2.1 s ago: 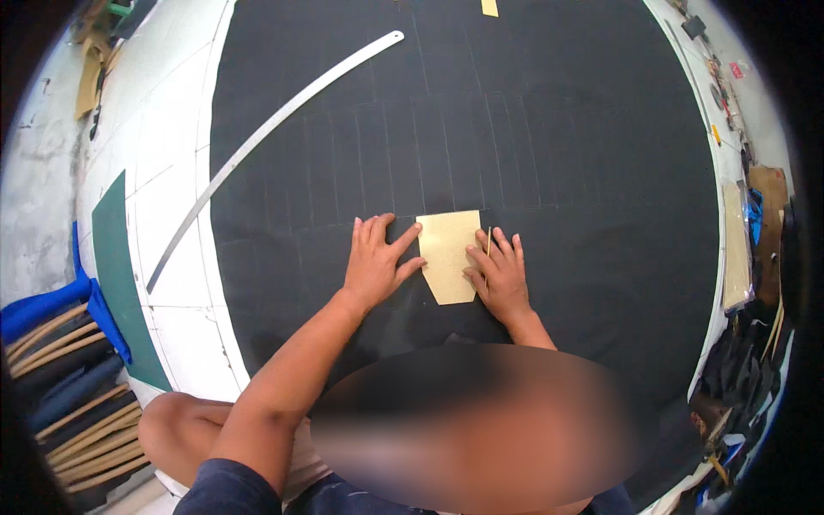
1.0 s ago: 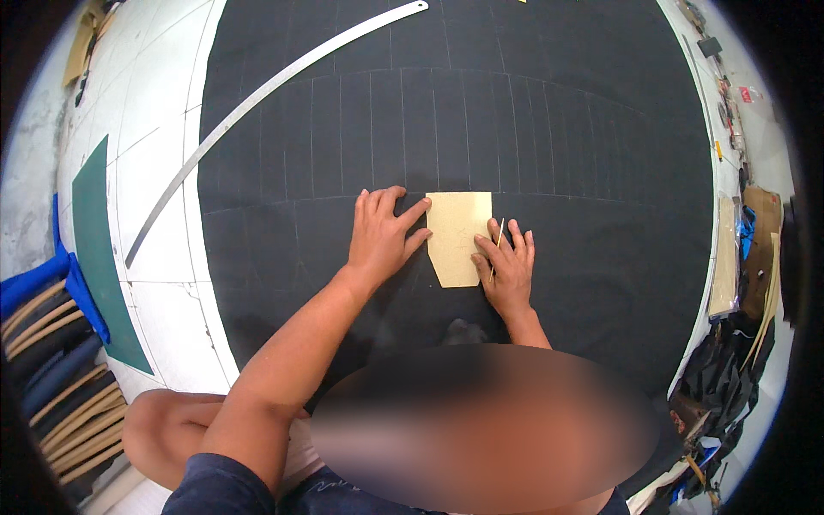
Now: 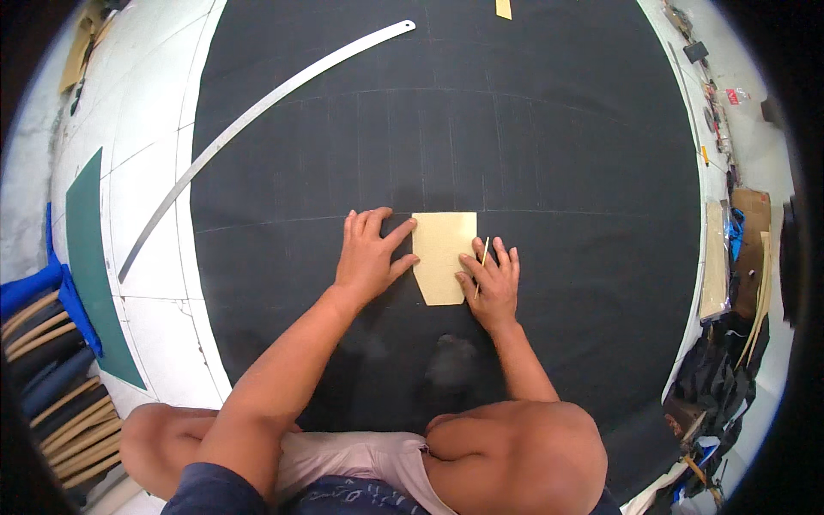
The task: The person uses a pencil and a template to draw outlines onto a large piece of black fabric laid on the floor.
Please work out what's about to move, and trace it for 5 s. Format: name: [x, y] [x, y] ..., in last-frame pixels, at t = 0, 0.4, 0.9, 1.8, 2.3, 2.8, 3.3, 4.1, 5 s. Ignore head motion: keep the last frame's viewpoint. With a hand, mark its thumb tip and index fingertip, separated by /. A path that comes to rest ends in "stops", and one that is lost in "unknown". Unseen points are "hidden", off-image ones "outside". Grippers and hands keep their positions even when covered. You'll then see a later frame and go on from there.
thin wooden pencil: [484, 258] [484, 258] [485, 257] [476, 309] [449, 315] [450, 317] [440, 298] [451, 313] [480, 311]
left hand: [413, 258]/[412, 222] [412, 254]/[411, 222] [412, 252]/[412, 220] [425, 265]/[439, 248] [423, 262]/[443, 244] [425, 260]/[443, 245] [423, 261]/[442, 245] [433, 285]/[448, 247] [436, 283]/[448, 245]

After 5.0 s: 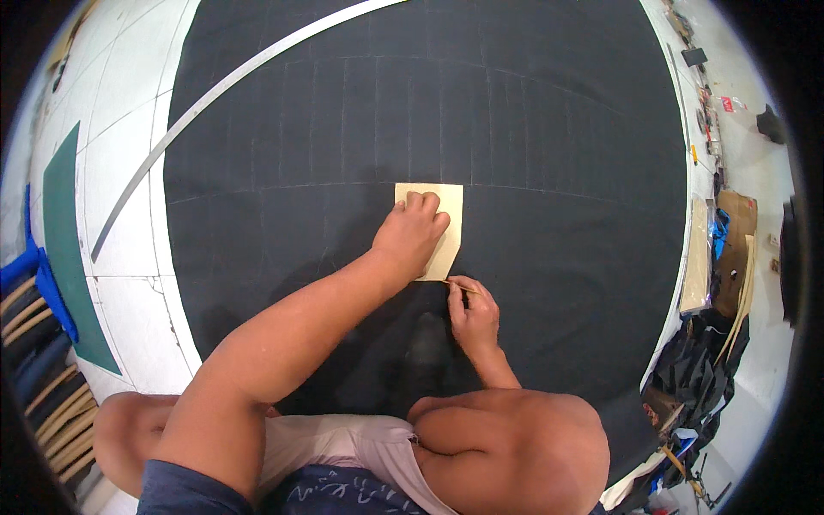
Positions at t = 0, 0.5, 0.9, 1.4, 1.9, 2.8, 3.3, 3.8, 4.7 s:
tan cardboard pocket template: [431, 232] [429, 230] [427, 228] [425, 228] [424, 228] [422, 228] [421, 226] [497, 229] [514, 235]
thin wooden pencil: [463, 288] [465, 287] [473, 257] [468, 270] [482, 213] [469, 242] [488, 240] [496, 260] [532, 264]
left hand: [417, 259]/[431, 219] [432, 264]/[436, 216] [433, 263]/[451, 208] [432, 267]/[450, 210] [432, 266]/[447, 200] [430, 265]/[446, 198] [430, 265]/[442, 199] [363, 188]/[368, 174] [456, 255]/[462, 223]
right hand: [454, 287]/[453, 281] [454, 286]/[456, 279] [465, 256]/[467, 249] [458, 267]/[460, 258] [475, 211]/[474, 201] [462, 242]/[465, 231] [473, 257]/[472, 248] [481, 259]/[491, 246] [513, 262]/[526, 252]

